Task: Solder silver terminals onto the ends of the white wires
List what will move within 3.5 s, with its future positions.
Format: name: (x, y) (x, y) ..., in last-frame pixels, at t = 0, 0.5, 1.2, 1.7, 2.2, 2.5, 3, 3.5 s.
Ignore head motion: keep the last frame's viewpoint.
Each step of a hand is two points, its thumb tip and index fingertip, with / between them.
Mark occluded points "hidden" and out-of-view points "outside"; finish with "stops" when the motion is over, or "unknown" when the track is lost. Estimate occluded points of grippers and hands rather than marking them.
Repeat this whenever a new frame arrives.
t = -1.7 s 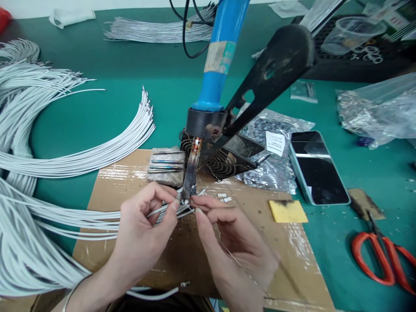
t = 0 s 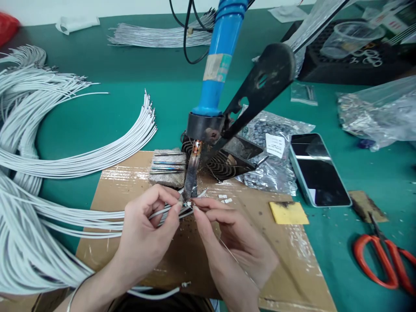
white wire: (158, 213) (157, 212) (158, 212) (158, 212) (158, 215) (160, 230) (163, 246) (163, 248)
thin solder wire: (231, 255) (230, 253) (229, 253) (229, 253) (228, 254) (229, 260) (229, 260) (227, 263)
small silver terminal: (188, 205) (187, 203) (187, 203) (188, 203) (186, 206) (188, 217) (188, 234) (188, 235)
left hand: (181, 202)/(180, 212) (179, 202)/(181, 211) (182, 202)/(181, 209) (182, 203)/(181, 211) (183, 206)/(179, 212) (183, 216)/(177, 225) (193, 240)/(178, 248) (194, 244)/(178, 249)
right hand: (197, 213)/(199, 223) (197, 211)/(198, 221) (195, 211)/(197, 220) (195, 211)/(196, 219) (196, 211)/(199, 223) (199, 210)/(192, 222) (190, 218)/(192, 241) (191, 221)/(192, 242)

